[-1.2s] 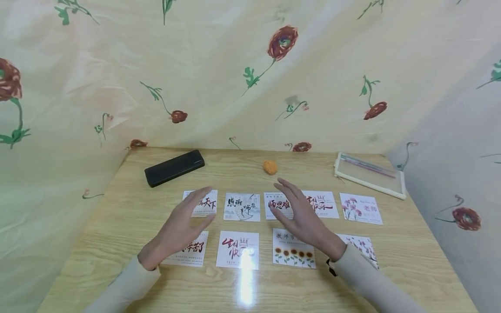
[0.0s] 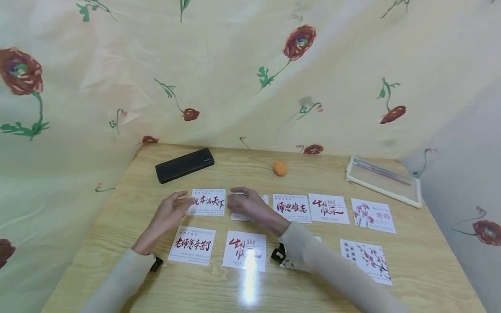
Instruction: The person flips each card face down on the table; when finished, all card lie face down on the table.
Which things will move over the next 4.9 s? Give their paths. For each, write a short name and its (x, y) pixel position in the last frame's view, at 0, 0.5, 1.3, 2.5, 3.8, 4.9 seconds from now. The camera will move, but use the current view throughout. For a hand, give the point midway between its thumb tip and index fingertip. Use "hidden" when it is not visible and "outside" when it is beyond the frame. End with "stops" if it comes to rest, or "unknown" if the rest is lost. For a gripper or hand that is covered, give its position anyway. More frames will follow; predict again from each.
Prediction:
left hand: (198, 195) (199, 196) (202, 198) (213, 194) (192, 199) (194, 205)
right hand: (238, 194) (235, 196) (231, 195) (219, 194) (228, 198) (226, 202)

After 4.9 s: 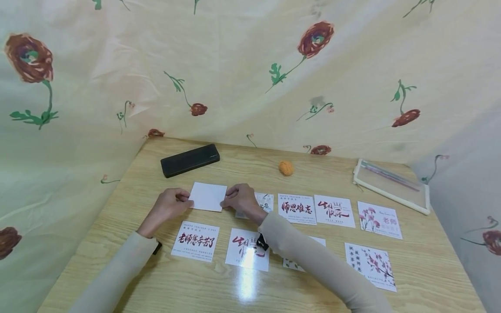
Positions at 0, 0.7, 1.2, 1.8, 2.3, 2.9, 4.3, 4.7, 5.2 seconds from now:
left hand: (199, 200) (204, 191) (234, 196) (248, 201) (250, 202) (250, 204) (265, 200) (259, 198) (246, 196)
right hand: (231, 199) (240, 198) (268, 201) (288, 206) (286, 209) (286, 206) (268, 204) (268, 201) (278, 200)

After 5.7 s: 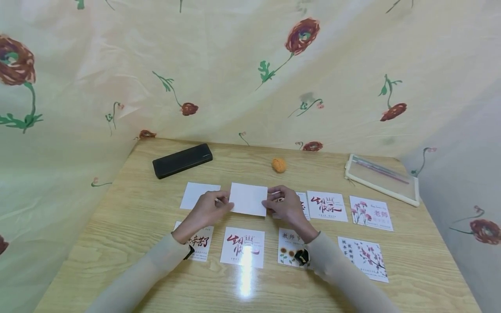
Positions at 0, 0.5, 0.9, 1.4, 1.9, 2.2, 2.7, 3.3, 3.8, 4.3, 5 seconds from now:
left hand: (240, 200) (240, 201) (237, 206) (237, 207) (258, 198) (272, 200) (283, 203) (286, 203) stops
right hand: (274, 198) (272, 201) (272, 199) (277, 198) (296, 194) (308, 197) (318, 199) (316, 200) stops

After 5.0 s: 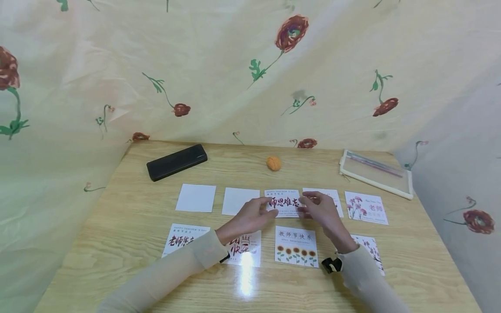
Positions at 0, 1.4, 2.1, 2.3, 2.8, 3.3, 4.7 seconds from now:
left hand: (283, 204) (288, 207) (293, 197) (289, 196) (279, 193) (278, 208) (290, 200)
right hand: (309, 197) (312, 189) (296, 196) (296, 196) (306, 198) (311, 202) (321, 201)

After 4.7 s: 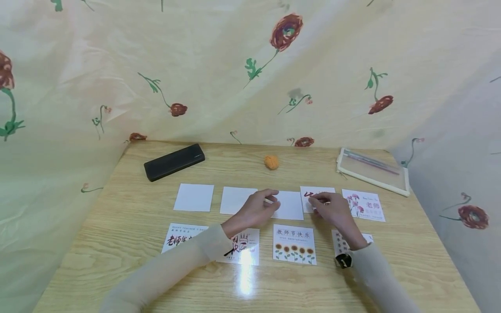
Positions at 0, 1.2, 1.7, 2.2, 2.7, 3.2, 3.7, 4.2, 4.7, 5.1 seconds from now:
left hand: (287, 198) (321, 196) (322, 198) (324, 199) (324, 199) (323, 199) (329, 192) (327, 190) (320, 190) (318, 190)
right hand: (318, 199) (342, 194) (344, 194) (348, 195) (350, 194) (354, 189) (341, 190) (333, 194) (335, 197) (334, 200)

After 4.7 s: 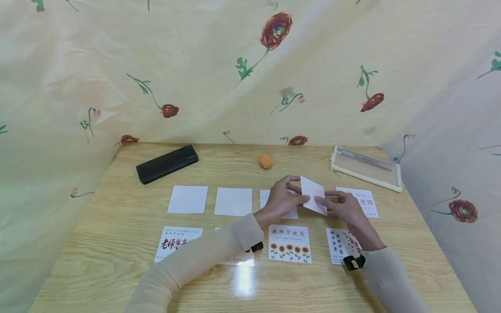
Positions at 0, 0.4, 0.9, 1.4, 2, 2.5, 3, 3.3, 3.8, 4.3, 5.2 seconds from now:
white birthday card with red calligraphy (生日快乐): (314, 195) (313, 197) (318, 201) (321, 203) stops
left hand: (314, 188) (311, 188) (311, 192) (315, 205) (314, 205) (313, 201) (331, 197) (347, 205) (359, 204) (363, 205) (364, 208)
right hand: (328, 195) (328, 198) (334, 200) (340, 198) (344, 198) (346, 198) (363, 197) (378, 198) (387, 201) (385, 201) (391, 203)

